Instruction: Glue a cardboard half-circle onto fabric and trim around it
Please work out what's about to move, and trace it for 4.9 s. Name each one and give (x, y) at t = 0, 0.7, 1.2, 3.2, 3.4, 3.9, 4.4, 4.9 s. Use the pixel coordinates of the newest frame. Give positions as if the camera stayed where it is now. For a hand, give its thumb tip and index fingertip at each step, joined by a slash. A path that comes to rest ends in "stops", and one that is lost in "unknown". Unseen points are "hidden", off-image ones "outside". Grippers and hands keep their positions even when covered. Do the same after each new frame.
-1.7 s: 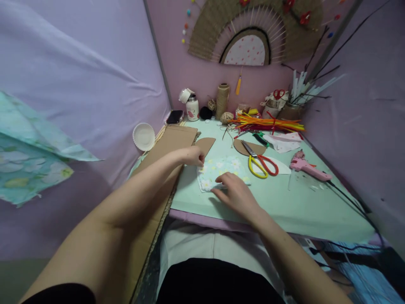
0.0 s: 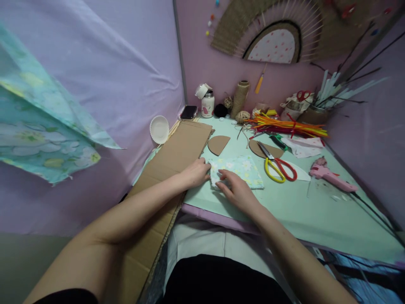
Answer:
scissors with red and yellow handles: (276, 165) (276, 165) (276, 165) (276, 165) (276, 165) (276, 165) (279, 162) (287, 158)
left hand: (209, 176)/(209, 171) (210, 177)/(208, 174) (210, 177)/(209, 173) (214, 183)/(218, 185) (232, 166)/(238, 165) (242, 180)/(234, 161) (245, 167)/(241, 156) (244, 158)/(242, 153)
right hand: (219, 182)/(217, 178) (256, 175)/(255, 166) (255, 169)/(254, 172) (274, 183)/(266, 183) (266, 170)/(254, 161) (242, 170)/(247, 158) (279, 165)/(282, 164) (283, 166)/(287, 166)

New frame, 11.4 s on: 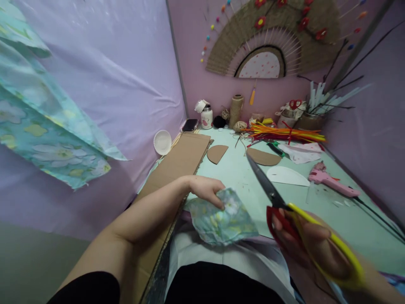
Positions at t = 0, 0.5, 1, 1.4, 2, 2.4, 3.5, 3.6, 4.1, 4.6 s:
scissors with red and yellow handles: (274, 190) (278, 171) (285, 175) stops
cardboard half-circle: (216, 154) (216, 154) (216, 154) (216, 154) (216, 154) (222, 151) (218, 161) (218, 159) (214, 159) (240, 171)
floral fabric piece: (223, 219) (239, 180) (239, 181) (257, 136) (243, 155) (243, 159) (241, 162) (241, 162) (237, 169) (241, 182)
left hand: (222, 214)/(227, 209) (234, 170)/(238, 164) (238, 170)/(241, 165) (251, 130)/(254, 126) (221, 160)/(220, 149) (222, 156)/(219, 148) (219, 156)/(218, 155) (219, 154)/(218, 153) (215, 152)/(215, 151) (245, 168)/(244, 163)

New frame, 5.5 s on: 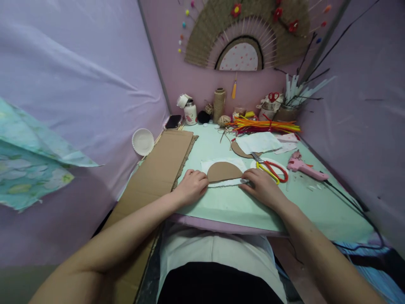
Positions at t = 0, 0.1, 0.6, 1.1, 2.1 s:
cardboard half-circle: (224, 172) (224, 173) (225, 185) stops
floral fabric piece: (225, 175) (225, 175) (227, 185) (222, 186) (222, 186)
left hand: (206, 185)/(205, 187) (206, 183)/(205, 186) (201, 198)/(201, 197) (210, 220)/(214, 206) (212, 222)/(218, 209)
right hand: (243, 181)/(243, 180) (245, 179)/(243, 181) (257, 202)/(251, 201) (230, 193)/(224, 172) (232, 194)/(227, 174)

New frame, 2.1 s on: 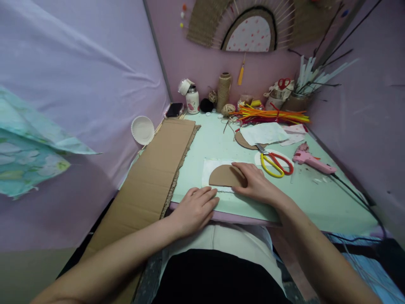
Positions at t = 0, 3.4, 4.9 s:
cardboard half-circle: (227, 177) (231, 161) (231, 161)
bunch of red, orange and yellow pipe cleaners: (273, 116) (273, 116) (259, 108)
right hand: (235, 185)/(230, 165) (266, 135)/(266, 132) (272, 113)/(270, 108)

